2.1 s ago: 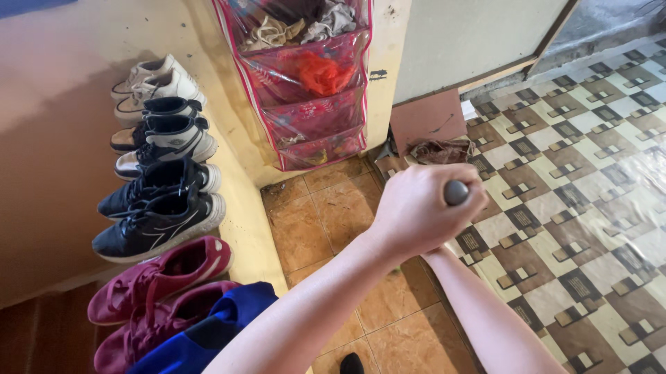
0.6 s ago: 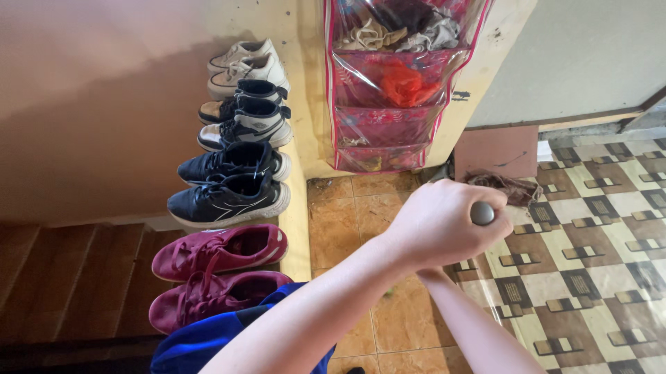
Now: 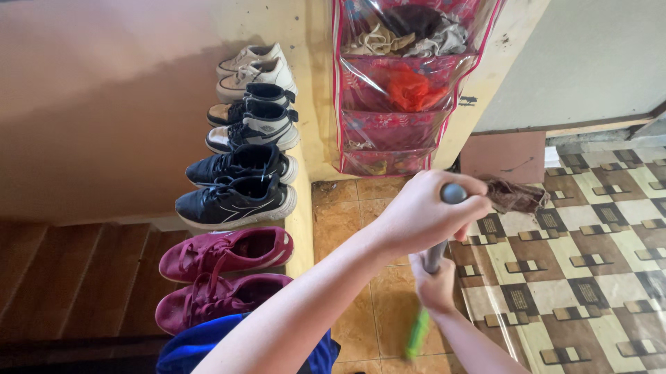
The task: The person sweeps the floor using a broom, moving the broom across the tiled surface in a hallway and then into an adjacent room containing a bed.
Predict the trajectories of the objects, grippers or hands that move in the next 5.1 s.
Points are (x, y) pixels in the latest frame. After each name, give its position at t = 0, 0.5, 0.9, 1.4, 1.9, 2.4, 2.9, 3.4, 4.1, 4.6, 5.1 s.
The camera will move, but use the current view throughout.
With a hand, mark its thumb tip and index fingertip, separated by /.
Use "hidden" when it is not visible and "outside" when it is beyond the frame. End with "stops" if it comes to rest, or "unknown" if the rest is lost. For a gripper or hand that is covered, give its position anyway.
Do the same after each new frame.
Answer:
broom with grey handle and green head: (433, 260) (450, 236) (474, 256) (463, 215) (443, 230) (422, 186) (403, 191) (403, 148) (363, 125) (377, 144) (365, 123)
left hand: (486, 206)/(471, 226) (557, 201)/(526, 214) (516, 197)/(498, 215) (539, 172)/(521, 183) (485, 164)/(477, 174) (477, 121)/(463, 131) (429, 131)/(421, 142) (423, 80)/(420, 92) (389, 57)/(385, 67) (369, 93)/(363, 103) (373, 59)/(369, 68)
right hand: (415, 255)/(416, 267) (406, 211)/(404, 215) (450, 256)/(455, 269) (482, 196)/(482, 191) (425, 206)/(422, 193) (401, 164)/(396, 156) (381, 169)/(379, 162) (393, 138)/(391, 134) (363, 109)/(358, 111) (358, 149)/(359, 144) (352, 122)/(345, 116)

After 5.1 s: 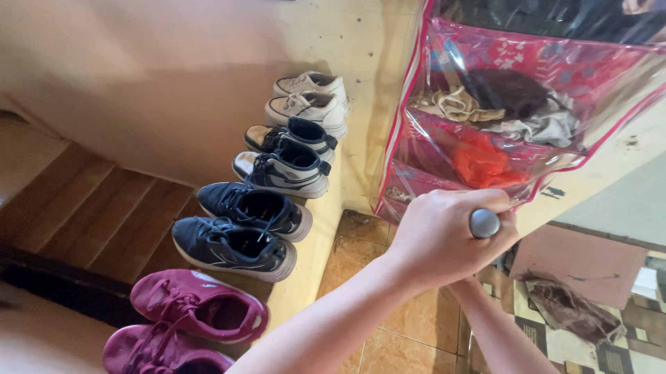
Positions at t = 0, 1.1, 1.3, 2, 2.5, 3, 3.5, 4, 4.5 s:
broom with grey handle and green head: (458, 262) (429, 273) (442, 283) (467, 292) (449, 304) (430, 340) outside (465, 368) (463, 367)
left hand: (505, 218)/(493, 223) (447, 232)/(435, 237) (444, 249)/(438, 258) (549, 262)/(535, 261) (538, 300)/(525, 296) (500, 352)/(474, 357) outside outside outside
right hand: (440, 228)/(434, 215) (426, 233)/(428, 232) (422, 264)/(422, 250) (447, 256)/(448, 239) (411, 259)/(411, 253) (422, 304)/(424, 318) (386, 315)/(385, 324) (436, 317)/(443, 327) (417, 324)/(417, 328)

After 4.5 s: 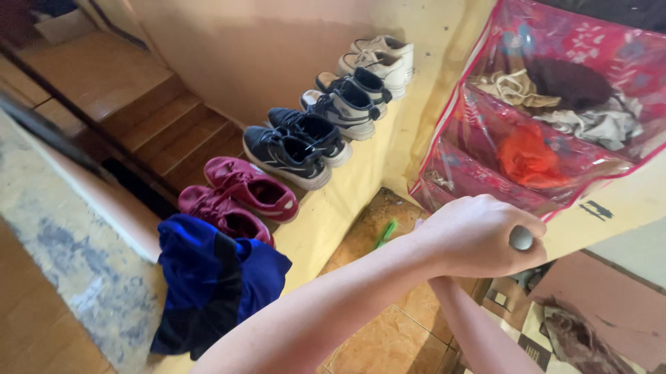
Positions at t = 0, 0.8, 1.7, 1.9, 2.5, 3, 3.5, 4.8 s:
broom with grey handle and green head: (437, 237) (311, 368) outside outside (304, 365) (331, 364) (375, 301) (426, 266)
left hand: (542, 252)/(532, 247) (374, 304)/(370, 300) outside outside (266, 365)/(276, 358) (350, 318)/(346, 317) (371, 278)/(366, 282) (498, 187)/(485, 207)
right hand: (412, 221)/(411, 227) (309, 349)/(307, 338) outside/(260, 343) outside/(250, 346) (335, 277)/(330, 269) (324, 333)/(315, 301) (360, 245)/(358, 237) (402, 243)/(408, 233)

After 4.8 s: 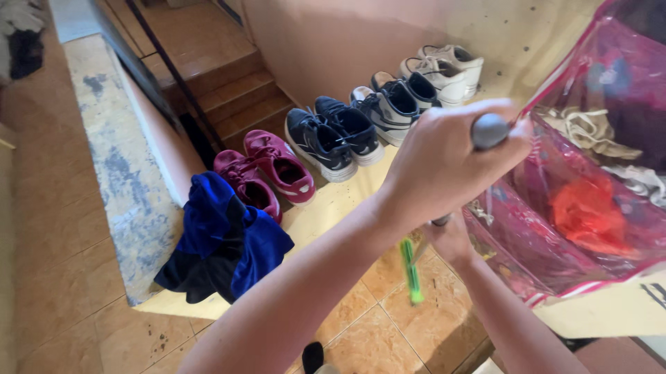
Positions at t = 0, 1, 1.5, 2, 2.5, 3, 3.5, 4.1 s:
broom with grey handle and green head: (437, 223) (475, 182) (452, 169) (440, 136) (424, 137) (423, 128) (402, 125) (414, 143)
left hand: (526, 133)/(509, 155) (592, 126)/(586, 135) (518, 89)/(504, 105) (490, 58)/(481, 69) (447, 70)/(439, 78) (428, 63)/(423, 70) (406, 67)/(398, 74) (411, 84)/(401, 91)
right hand: (417, 210)/(425, 203) (463, 173)/(465, 173) (443, 182)/(441, 186) (435, 144)/(437, 142) (422, 137)/(431, 130) (419, 152)/(424, 149) (393, 143)/(395, 138) (410, 163)/(413, 159)

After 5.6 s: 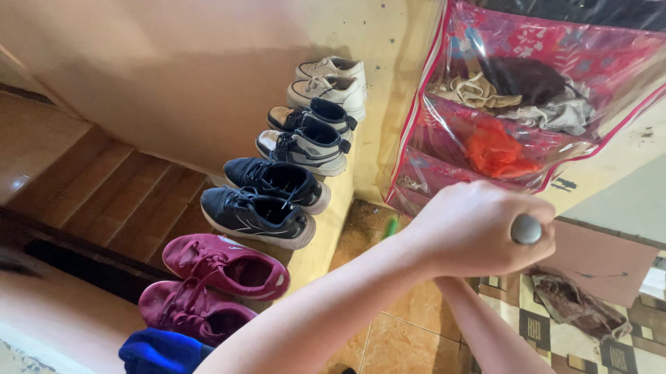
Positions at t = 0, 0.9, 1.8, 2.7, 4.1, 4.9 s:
broom with grey handle and green head: (447, 237) (415, 247) (470, 310) outside (424, 358) (459, 298)
left hand: (547, 243)/(535, 245) (494, 228)/(488, 229) (633, 259)/(599, 265) outside (479, 351)/(462, 337) (520, 227)/(503, 231)
right hand: (412, 220)/(413, 230) (385, 222)/(386, 230) (426, 265)/(426, 256) (405, 344)/(393, 324) (390, 319)/(368, 298) (424, 267)/(409, 252)

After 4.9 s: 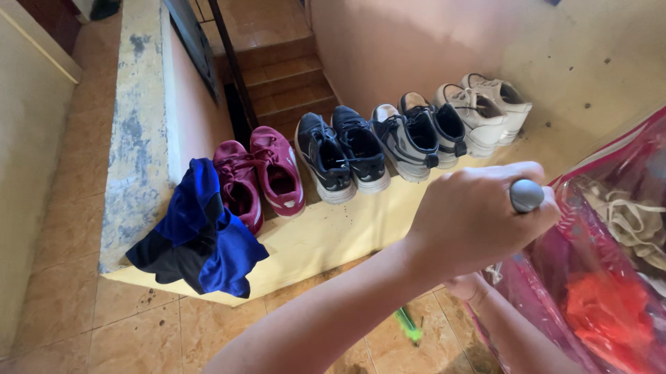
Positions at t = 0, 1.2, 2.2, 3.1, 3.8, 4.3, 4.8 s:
broom with grey handle and green head: (450, 276) (490, 210) (524, 242) outside hidden hidden hidden
left hand: (550, 195)/(531, 201) (595, 173)/(581, 182) outside unknown
right hand: (439, 255)/(436, 238) (470, 200)/(467, 205) (521, 244)/(516, 260) outside outside outside unknown

